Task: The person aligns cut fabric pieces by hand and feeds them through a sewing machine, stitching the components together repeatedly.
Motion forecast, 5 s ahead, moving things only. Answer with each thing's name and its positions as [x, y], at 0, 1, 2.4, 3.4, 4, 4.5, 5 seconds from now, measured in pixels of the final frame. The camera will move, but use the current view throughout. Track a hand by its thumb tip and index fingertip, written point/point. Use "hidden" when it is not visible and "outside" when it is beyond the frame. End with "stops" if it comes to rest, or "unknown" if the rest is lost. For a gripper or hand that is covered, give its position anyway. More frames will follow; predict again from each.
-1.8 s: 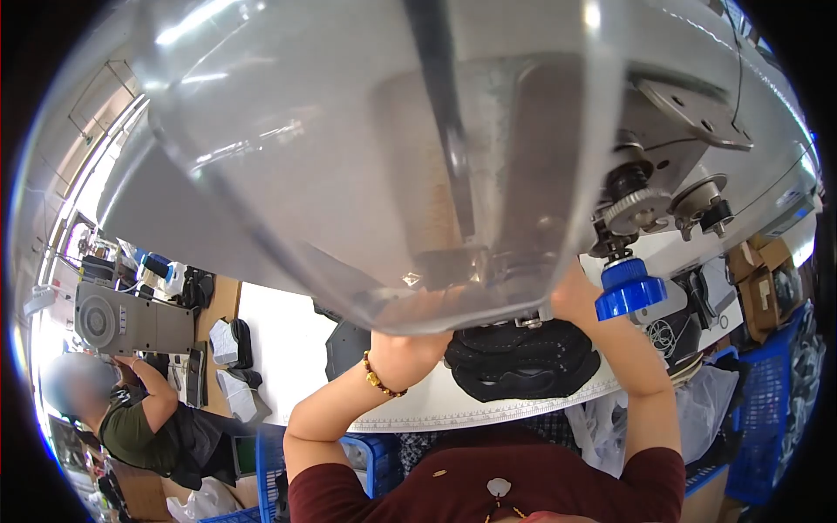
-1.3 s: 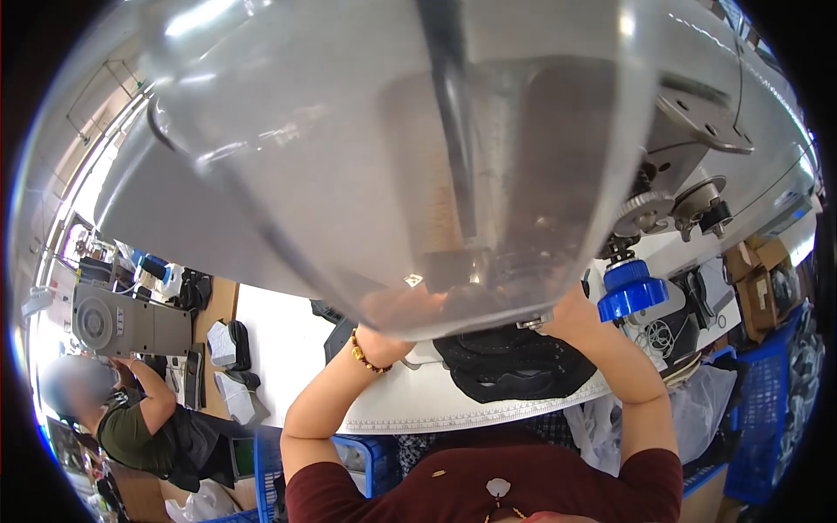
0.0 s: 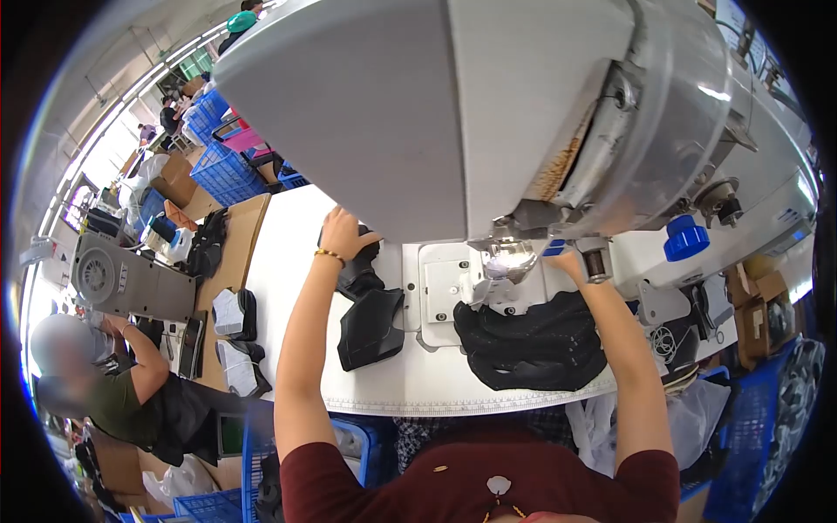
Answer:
black shoe upper piece: [526, 328] [522, 329] [564, 337] [572, 319] [563, 320] [533, 292] [539, 312]
dark gray fabric panel: [356, 264] [349, 264] [499, 326] [507, 319] [506, 308] [463, 284] [443, 291]
left hand: [375, 234]/[367, 210] [347, 234]/[337, 235] [488, 277]/[490, 291] [483, 267]/[493, 264] [482, 291]/[452, 251] [493, 311]/[508, 291] [503, 299]/[515, 284]
right hand: [540, 240]/[541, 232] [528, 317]/[537, 309] [530, 288]/[525, 260] [534, 258]/[540, 248] [534, 265]/[537, 245] [537, 263]/[546, 258] [535, 258]/[537, 240]

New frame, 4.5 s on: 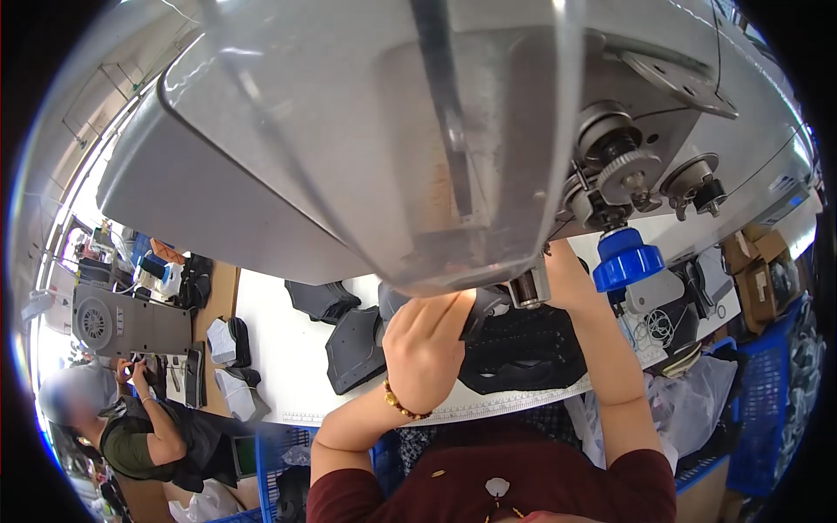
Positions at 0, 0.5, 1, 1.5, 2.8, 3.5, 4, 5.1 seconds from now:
black shoe upper piece: [497, 299] [508, 316] [494, 319] [506, 319] [492, 325] [491, 319] [500, 331] [480, 307]
dark gray fabric panel: [416, 302] [397, 310] [396, 287] [410, 288] hidden hidden hidden hidden
left hand: [452, 325]/[463, 305] [463, 311]/[472, 296] [452, 312]/[450, 295] [455, 320]/[461, 310] [427, 295]/[436, 286] [430, 275]/[431, 265] [489, 326]/[479, 357] [368, 317]/[355, 309]
right hand: [494, 270]/[506, 262] [496, 262]/[497, 243] [486, 288]/[484, 265] [489, 291]/[489, 274] [497, 294]/[495, 284] [492, 281]/[492, 263] [528, 282]/[521, 273] [491, 308]/[472, 282]

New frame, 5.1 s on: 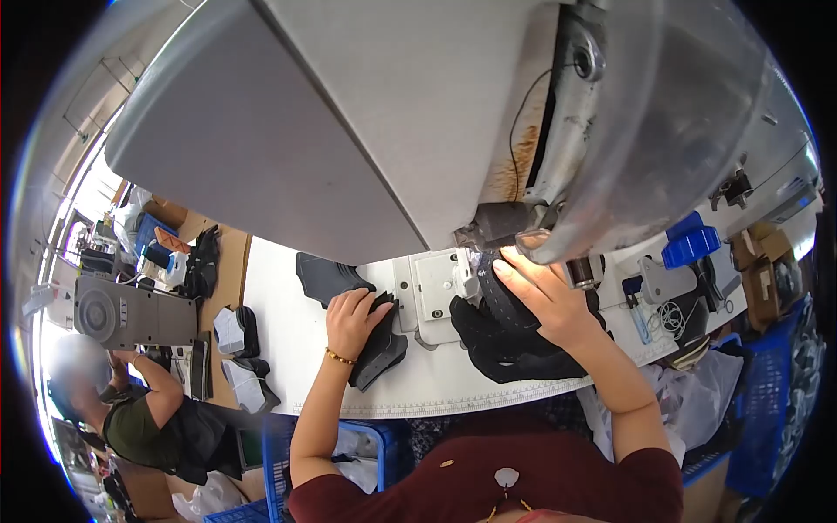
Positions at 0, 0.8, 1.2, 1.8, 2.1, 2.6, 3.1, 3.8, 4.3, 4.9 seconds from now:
black shoe upper piece: [507, 293] [501, 292] [503, 292] [499, 296] [503, 299] [503, 302] [506, 300] [514, 291] [525, 284] [504, 282]
dark gray marked fabric panel: [375, 340] [375, 342] [374, 344] [473, 355] [484, 351] [485, 354] [485, 350] [487, 341] [492, 321] [480, 327]
left hand: [385, 304]/[372, 296] [390, 314]/[377, 301] [391, 310]/[373, 306] [470, 289]/[470, 286] [476, 279]/[477, 280] [472, 277]/[476, 284] [471, 268]/[481, 274] [471, 263]/[476, 258] [479, 275]/[457, 249] [492, 294]/[486, 253]
right hand: [518, 294]/[502, 268] [519, 286]/[499, 264] [517, 286]/[500, 263] [515, 293]/[511, 282] [514, 294]/[508, 280] [513, 295]/[508, 280] [520, 291]/[513, 276] [520, 287]/[506, 262] [519, 305]/[520, 267] [519, 310]/[506, 297]

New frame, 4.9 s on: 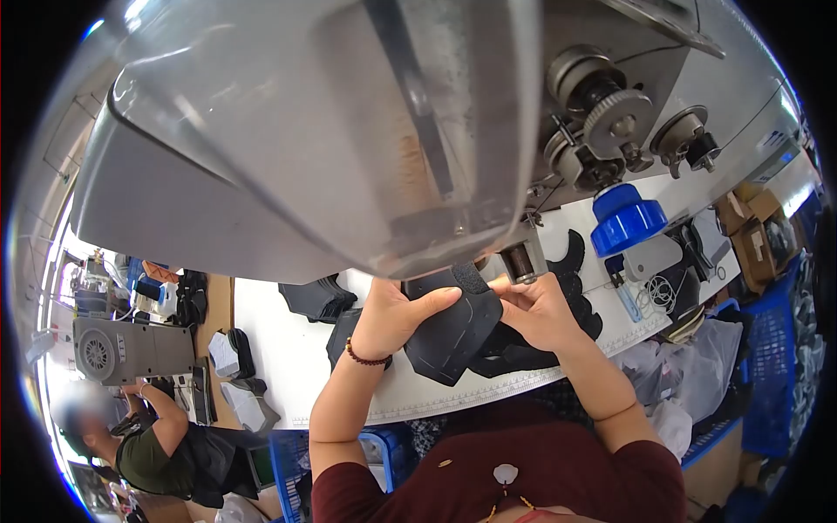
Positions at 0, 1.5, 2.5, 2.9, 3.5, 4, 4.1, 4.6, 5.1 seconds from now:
black shoe upper piece: [471, 278] hidden hidden hidden hidden hidden hidden hidden [528, 221]
dark gray marked fabric panel: [450, 327] [421, 301] [390, 278] [386, 276] hidden hidden hidden hidden hidden
black shoe upper piece: [521, 343] [521, 343] [521, 343] [521, 343] [521, 343] [521, 343] [521, 343] [521, 343] [485, 343]
left hand: [457, 293]/[448, 251] [433, 262]/[420, 219] [453, 293]/[447, 279] [443, 288]/[438, 283] [425, 276]/[428, 265] [425, 270]/[420, 266] [426, 271]/[423, 267] [370, 240]/[361, 229] outside
right hand: [488, 305]/[475, 293] [476, 283]/[479, 273] [476, 245]/[464, 228] [479, 253]/[467, 236] [483, 269]/[482, 249] [486, 264]/[484, 245] [488, 263]/[485, 241] [486, 167]/[489, 155] [472, 317]/[481, 299]

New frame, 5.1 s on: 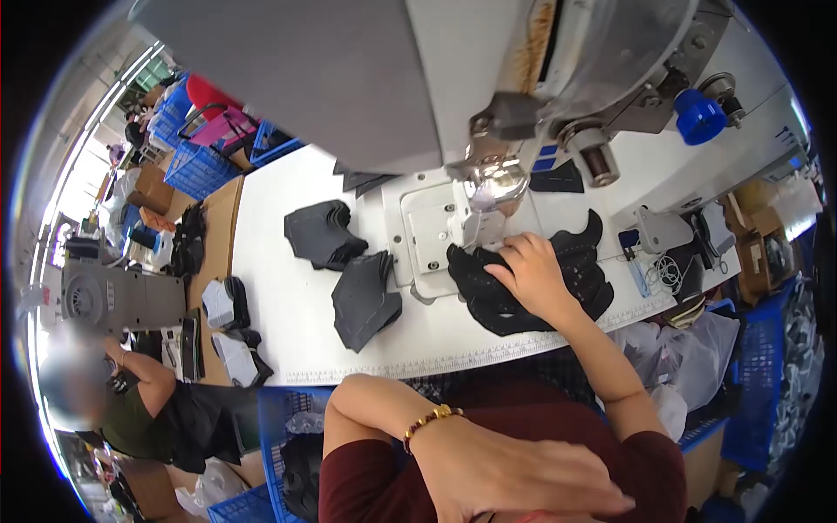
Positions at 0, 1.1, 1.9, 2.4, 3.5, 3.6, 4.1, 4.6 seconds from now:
black shoe upper piece: [523, 280] [518, 219] [603, 210] [599, 211] [616, 186] [618, 182] [604, 187] [629, 140]
dark gray fabric panel: [322, 234] [338, 226] [498, 252] [495, 255] [504, 242] [507, 243] [522, 221] [441, 216]
left hand: outside/[625, 508] [338, 199]/[333, 196] [478, 208]/[468, 219] [473, 210]/[475, 219] [472, 196]/[476, 188] [475, 198]/[479, 191] [524, 248]/[480, 192] [489, 254]/[508, 225]
right hand: [493, 269]/[502, 251] [537, 241]/[545, 234] [522, 222]/[516, 196] [521, 220]/[518, 200] [519, 191]/[522, 173] [520, 196]/[524, 175] [520, 199]/[518, 172] [530, 188]/[539, 191]

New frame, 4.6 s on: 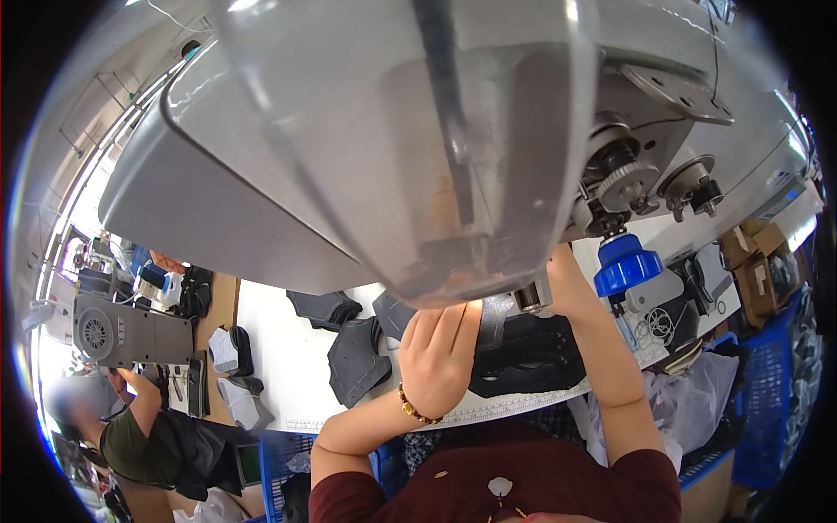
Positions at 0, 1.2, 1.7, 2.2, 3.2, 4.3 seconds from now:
black shoe upper piece: [521, 315] [495, 317] [507, 327] [506, 322] [501, 344] [508, 336]
dark gray fabric panel: [405, 314] [411, 293] [414, 288] [414, 289] hidden hidden
left hand: [458, 338]/[474, 313] [449, 324]/[456, 302] [451, 320]/[458, 303] [455, 315]/[459, 309] [423, 302]/[430, 290] [492, 318]/[473, 350]
right hand: [498, 274]/[508, 275] [486, 298]/[490, 272] [499, 303]/[491, 285] [511, 315]/[503, 291] [503, 302]/[501, 289] [523, 291]/[515, 270]

